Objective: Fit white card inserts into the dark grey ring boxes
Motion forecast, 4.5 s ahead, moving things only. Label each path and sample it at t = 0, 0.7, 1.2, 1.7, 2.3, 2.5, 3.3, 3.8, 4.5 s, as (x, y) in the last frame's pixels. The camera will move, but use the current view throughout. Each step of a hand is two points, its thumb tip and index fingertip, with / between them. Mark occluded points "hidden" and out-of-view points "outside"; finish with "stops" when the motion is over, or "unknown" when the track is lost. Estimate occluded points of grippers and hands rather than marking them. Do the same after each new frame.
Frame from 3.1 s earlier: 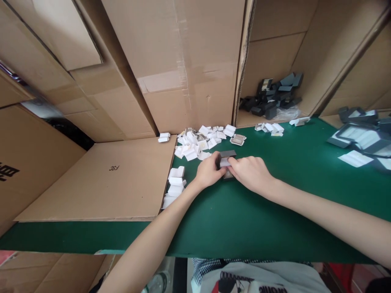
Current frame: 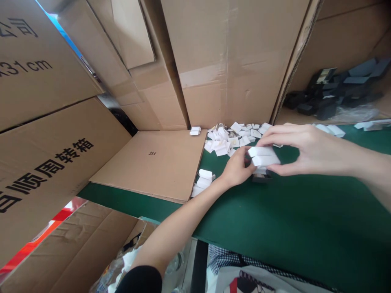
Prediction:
dark grey ring box: (260, 173) (257, 162) (258, 162) (257, 162) stops
white ridged ring insert: (263, 156) (264, 168) (260, 169) (258, 168) (259, 166) (259, 165) (259, 166) stops
left hand: (255, 166)/(255, 151) (253, 165)/(256, 156) (251, 164)/(255, 157) (248, 164)/(255, 154) (253, 162)/(252, 152) (253, 162)/(252, 152) (255, 160)/(251, 155) (255, 159)/(251, 156) (252, 155)/(249, 158)
right hand: (268, 163)/(258, 152) (277, 172)/(274, 169) (269, 171)/(263, 168) (263, 173)/(257, 171) (273, 158)/(266, 161) (270, 159)/(270, 163) (258, 161)/(263, 163) (255, 159)/(263, 160) (254, 160)/(264, 160)

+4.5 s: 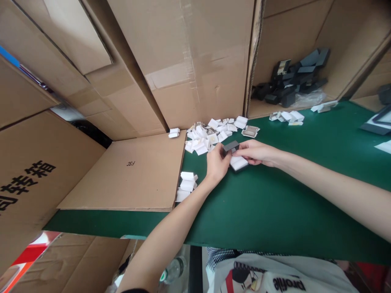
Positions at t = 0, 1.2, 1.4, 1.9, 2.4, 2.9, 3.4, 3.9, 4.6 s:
dark grey ring box: (234, 154) (228, 152) (228, 151) (227, 150) (225, 150) (227, 148) (227, 149) (228, 155) (227, 158)
white ridged ring insert: (238, 163) (232, 159) (232, 159) (229, 161) (226, 160) (227, 161) (229, 163) stops
left hand: (230, 151)/(228, 154) (225, 149)/(220, 153) (225, 149)/(220, 153) (226, 149)/(221, 152) (224, 149)/(220, 152) (225, 148)/(223, 154) (223, 151)/(223, 153) (222, 153)/(220, 155) (223, 153)/(223, 154)
right hand: (232, 155)/(241, 154) (233, 157)/(242, 158) (234, 157)/(238, 154) (234, 165)/(225, 161) (230, 178)/(221, 161) (231, 175)/(222, 158) (232, 173)/(222, 163) (235, 163)/(228, 155) (264, 139)/(258, 136)

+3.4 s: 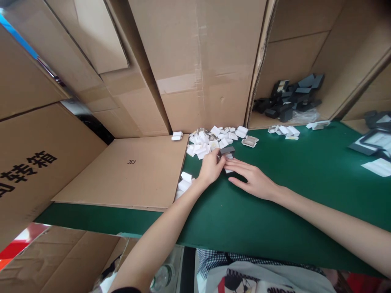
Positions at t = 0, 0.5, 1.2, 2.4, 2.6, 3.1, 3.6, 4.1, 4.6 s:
dark grey ring box: (227, 155) (228, 161) (227, 164) stops
white insert with brown underside: (250, 142) (250, 142) (250, 141) (251, 148) stops
small bunch of white card inserts: (284, 131) (284, 131) (284, 131) (284, 131) (281, 130) (264, 135) (266, 137) (262, 137) (262, 137)
right hand: (232, 178)/(222, 168) (234, 169)/(228, 161) (262, 149)/(257, 145) (262, 145)/(259, 142) (282, 138)/(282, 131) (273, 142)/(269, 138) (269, 143)/(267, 145) (228, 149)/(222, 145) (234, 139)/(230, 138)

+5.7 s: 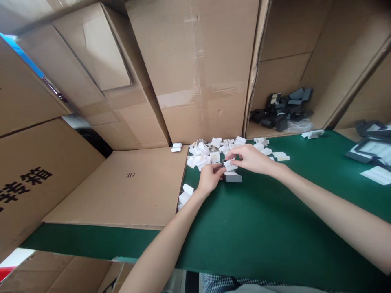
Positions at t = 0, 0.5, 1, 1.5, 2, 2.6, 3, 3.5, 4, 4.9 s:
dark grey ring box: (232, 174) (233, 173) (235, 170) (236, 164) (236, 168) (235, 172) (234, 170) (234, 171) (234, 172) (233, 168)
white ridged ring insert: (232, 173) (232, 173) (235, 170) (237, 168) (238, 172) (236, 176) (235, 174) (235, 175) (236, 176) (234, 173)
white card lid insert: (230, 165) (229, 164) (232, 164) (233, 157) (233, 164) (233, 167) (232, 165) stops
left hand: (226, 169)/(227, 166) (225, 169)/(225, 164) (228, 163)/(225, 160) (231, 157)/(229, 158) (229, 161)/(230, 163) (228, 163)/(231, 163) (228, 163)/(229, 160) (228, 162)/(230, 164) (228, 165)/(230, 162) (228, 162)/(230, 158)
right hand: (231, 162)/(227, 162) (231, 162)/(229, 163) (235, 160)/(229, 161) (237, 155)/(234, 154) (236, 159)/(232, 159) (235, 164)/(230, 161) (235, 162)/(231, 159) (235, 163)/(230, 159) (234, 164)/(229, 160) (236, 162)/(231, 156)

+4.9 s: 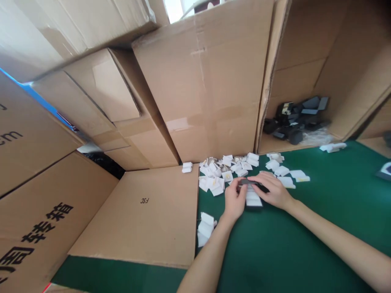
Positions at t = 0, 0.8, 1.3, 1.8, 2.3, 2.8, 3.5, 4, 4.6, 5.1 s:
dark grey ring box: (252, 194) (254, 205) (254, 205) (251, 205) (251, 203) (252, 201) (256, 197) (297, 230) hidden hidden
white ridged ring insert: (253, 199) (256, 210) (256, 209) (253, 209) (252, 207) (252, 203) (259, 200) (309, 242) hidden hidden
left hand: (246, 186)/(247, 181) (248, 199)/(248, 191) (248, 197)/(247, 193) (244, 197)/(244, 193) (248, 195)/(243, 190) (246, 193)/(243, 188) (250, 191)/(246, 186) (255, 193)/(261, 199) (259, 201)/(266, 207) (268, 213)/(272, 218)
right hand: (254, 186)/(248, 181) (254, 197)/(252, 191) (252, 198)/(249, 193) (248, 198)/(248, 194) (252, 198)/(250, 193) (260, 203)/(247, 184) (265, 215)/(259, 203) (322, 248)/(312, 238) (313, 202)/(310, 201) (280, 143)/(288, 129)

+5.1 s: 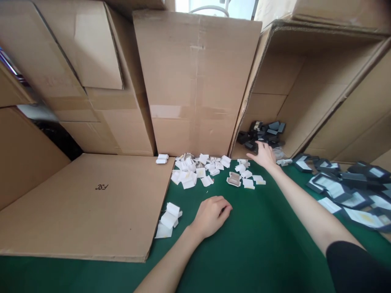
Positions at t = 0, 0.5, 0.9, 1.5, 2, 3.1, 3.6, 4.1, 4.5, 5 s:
dark grey ring box: (252, 146) (249, 144) (250, 165) (235, 203) (240, 195) (244, 202) (245, 206) (249, 209) stops
dark grey ring box: hidden hidden (262, 166) (253, 208) (258, 203) (302, 189) stops
white card lid insert: (249, 184) (249, 184) (249, 184) (249, 184) (249, 184) (249, 184) (252, 186) (250, 195) (237, 201) (237, 209)
left hand: (229, 208)/(232, 214) (228, 204)/(232, 212) (230, 205)/(233, 208) (231, 205)/(224, 186) (230, 202)/(220, 181) (234, 214)/(239, 213) (234, 216)/(238, 215) (237, 212)/(237, 206) (236, 206)/(234, 202) (229, 205)/(233, 192)
right hand: (249, 153)/(256, 143) (247, 147)/(251, 142) (252, 175)/(252, 158) (239, 215)/(236, 188) (250, 196)/(248, 188) (253, 192)/(245, 185) (256, 189)/(252, 190) (258, 194)/(254, 189) (247, 206)/(244, 196) (247, 219)/(244, 217)

